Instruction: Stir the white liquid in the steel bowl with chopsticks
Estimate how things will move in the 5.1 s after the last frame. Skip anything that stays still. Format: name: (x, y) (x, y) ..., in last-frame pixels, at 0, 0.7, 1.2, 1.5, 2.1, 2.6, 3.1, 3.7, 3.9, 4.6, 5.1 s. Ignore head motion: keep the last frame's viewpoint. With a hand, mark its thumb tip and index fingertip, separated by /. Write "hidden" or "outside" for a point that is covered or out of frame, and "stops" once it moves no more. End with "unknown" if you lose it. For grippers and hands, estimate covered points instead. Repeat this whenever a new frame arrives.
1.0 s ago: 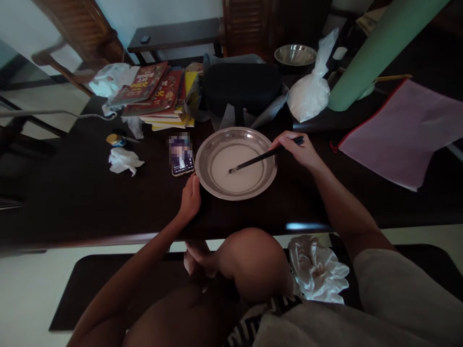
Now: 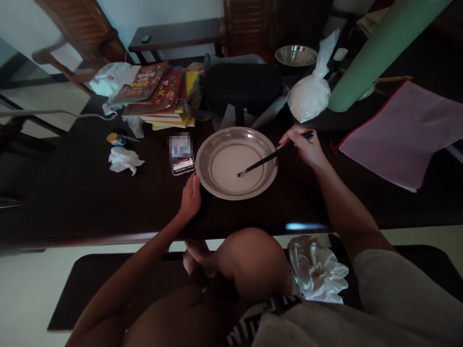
right hand: (287, 130)/(280, 143) (290, 129)/(281, 140) (283, 136)/(275, 148) (288, 130)/(280, 143) (280, 137)/(277, 149) (289, 130)/(281, 143) (288, 131)/(279, 144) (283, 136)/(277, 148) (287, 132)/(279, 145) (290, 129)/(281, 142) (286, 133)/(278, 146)

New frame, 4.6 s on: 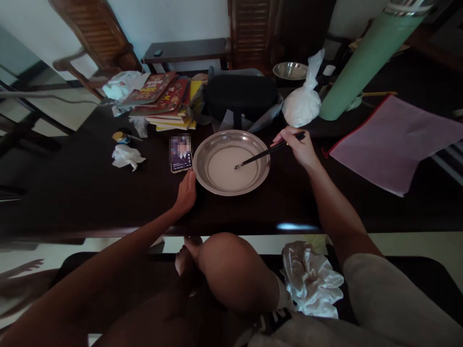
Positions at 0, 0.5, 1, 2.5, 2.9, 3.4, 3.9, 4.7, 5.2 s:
pair of black chopsticks: (270, 151) (267, 157) (260, 156) (259, 156) (261, 156) (269, 150) (261, 157) (258, 159) (264, 154)
right hand: (280, 131)/(272, 144) (276, 135)/(269, 148) (271, 141)/(266, 151) (271, 141)/(265, 152) (272, 140)/(267, 152) (278, 133)/(271, 148) (272, 140)/(266, 153) (272, 143)/(265, 153) (275, 138)/(268, 150)

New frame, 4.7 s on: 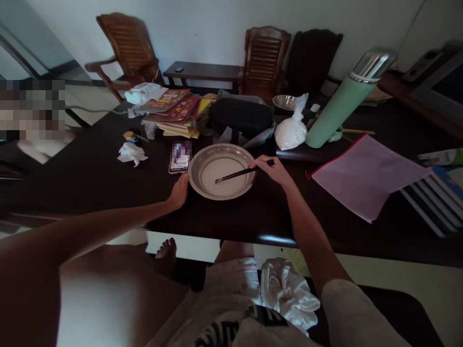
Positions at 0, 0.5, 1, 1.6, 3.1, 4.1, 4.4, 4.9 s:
pair of black chopsticks: (245, 172) (251, 168) (259, 166) (246, 172) (257, 169) (247, 172) (256, 173) (247, 174)
left hand: (187, 173)/(194, 172) (187, 173)/(193, 170) (186, 172)/(193, 170) (187, 172)/(194, 174) (192, 163)/(199, 166) (190, 164)/(195, 172) stops
right hand: (257, 159)/(253, 168) (260, 156)/(255, 165) (266, 150)/(261, 162) (257, 157)/(252, 167) (265, 153)/(260, 166) (258, 162)/(255, 170) (264, 157)/(261, 169) (258, 162)/(254, 170)

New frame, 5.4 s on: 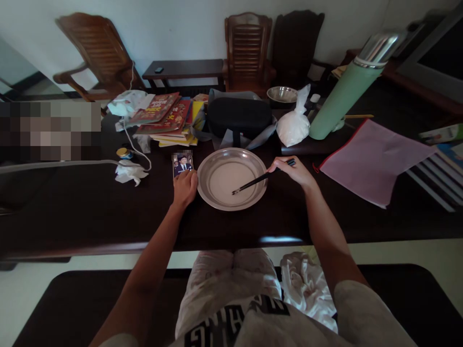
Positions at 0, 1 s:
pair of black chopsticks: (264, 177) (272, 172)
left hand: (195, 174)/(199, 179) (195, 183)/(196, 192)

